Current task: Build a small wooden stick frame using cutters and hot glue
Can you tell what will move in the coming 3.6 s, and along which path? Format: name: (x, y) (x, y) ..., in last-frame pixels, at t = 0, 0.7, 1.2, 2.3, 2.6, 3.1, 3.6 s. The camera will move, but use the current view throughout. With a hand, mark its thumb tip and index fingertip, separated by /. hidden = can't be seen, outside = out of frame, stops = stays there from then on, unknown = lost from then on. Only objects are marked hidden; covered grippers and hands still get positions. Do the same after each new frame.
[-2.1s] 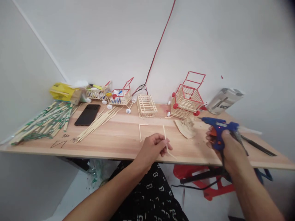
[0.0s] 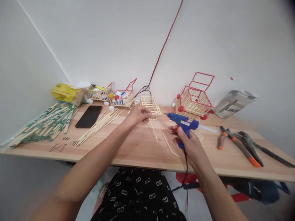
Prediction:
blue hot glue gun: (185, 125) (173, 122) (172, 120) (177, 122) (177, 122) (180, 126) (228, 134)
L-shaped wooden stick piece: (153, 127) (151, 119) (150, 119) (152, 119) (153, 118) (147, 124) (143, 137)
left hand: (152, 115)/(152, 115) (153, 110)/(152, 112) (151, 110)/(150, 112) (150, 110)/(151, 112) (150, 109)/(151, 111) (147, 114)/(147, 114) (144, 126)/(142, 126)
right hand: (178, 127)/(174, 128) (173, 123)/(165, 126) (173, 121)/(166, 123) (178, 122)/(171, 124) (178, 122)/(172, 125) (180, 128)/(173, 130) (220, 138)/(225, 138)

